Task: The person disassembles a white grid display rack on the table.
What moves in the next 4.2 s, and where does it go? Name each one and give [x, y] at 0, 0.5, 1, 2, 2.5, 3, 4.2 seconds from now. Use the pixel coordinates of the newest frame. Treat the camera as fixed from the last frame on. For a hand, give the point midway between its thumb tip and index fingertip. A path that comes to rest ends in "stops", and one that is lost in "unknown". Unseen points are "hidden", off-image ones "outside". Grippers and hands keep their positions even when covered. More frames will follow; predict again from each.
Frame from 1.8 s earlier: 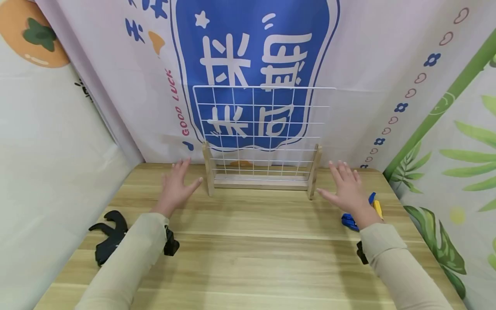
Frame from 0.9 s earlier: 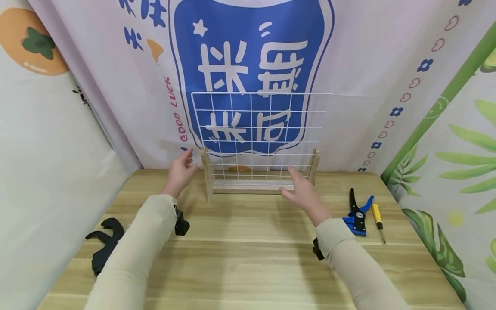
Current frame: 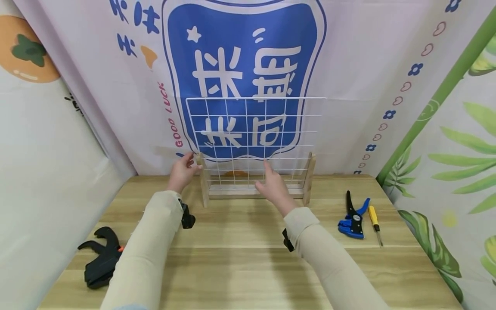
white wire grid panel: [255, 147] [255, 147] [255, 147] [258, 152] [260, 155] [261, 157] [263, 168]
wooden rack stand: [255, 192] [254, 193] [255, 193] [256, 197] [258, 202] [260, 205] [262, 214]
left hand: [190, 158] [194, 158] [194, 156] [195, 166] [195, 174] [198, 182] [208, 204]

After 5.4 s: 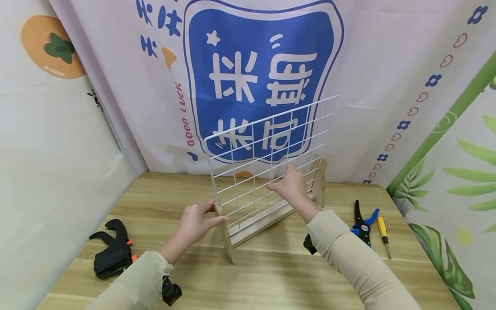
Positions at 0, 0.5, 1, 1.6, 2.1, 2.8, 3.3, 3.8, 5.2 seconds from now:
white wire grid panel: [274, 172] [274, 172] [275, 174] [276, 171] [275, 167] [275, 163] [276, 161] [275, 159] [275, 146]
left hand: [218, 214] [217, 214] [216, 222] stops
right hand: [270, 178] [271, 177] [270, 184] [270, 184] [271, 181] [271, 178] [271, 177] [271, 174] [274, 162]

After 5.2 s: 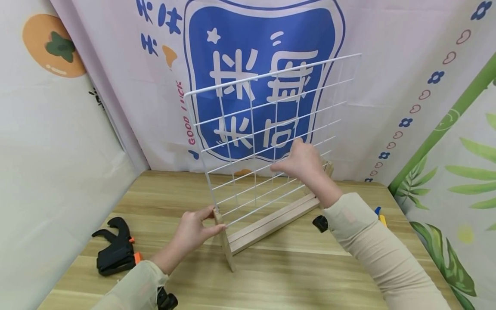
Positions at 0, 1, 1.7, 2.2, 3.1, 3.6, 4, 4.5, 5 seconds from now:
white wire grid panel: [276, 145] [274, 134] [273, 133] [272, 131] [264, 133] [272, 140] [276, 147] [287, 151] [291, 157]
right hand: [275, 160] [274, 154] [274, 154] [273, 151] [271, 152] [275, 155] [281, 158] [289, 162] [296, 167]

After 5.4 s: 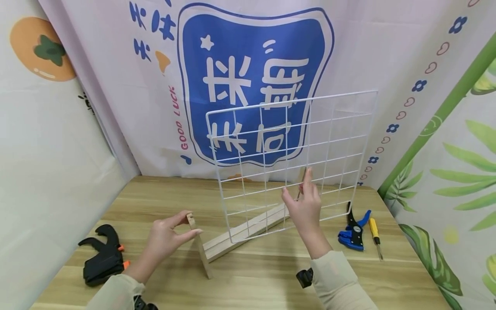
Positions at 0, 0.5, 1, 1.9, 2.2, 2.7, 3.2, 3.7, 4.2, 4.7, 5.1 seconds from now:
white wire grid panel: [288, 169] [289, 181] [291, 189] [287, 197] [287, 199] [287, 207] [288, 209] [286, 213] [284, 215] [284, 219] [282, 220]
wooden rack stand: [253, 229] [243, 228] [232, 227] [214, 225] [208, 224] [201, 223] [196, 222] stops
left hand: [190, 222] [179, 224] [168, 226] [148, 233] [145, 233] [139, 236] [135, 240] stops
right hand: [290, 179] [289, 190] [288, 194] [283, 199] [283, 200] [280, 206] [279, 208] [278, 211] [277, 212] [276, 214] [274, 215]

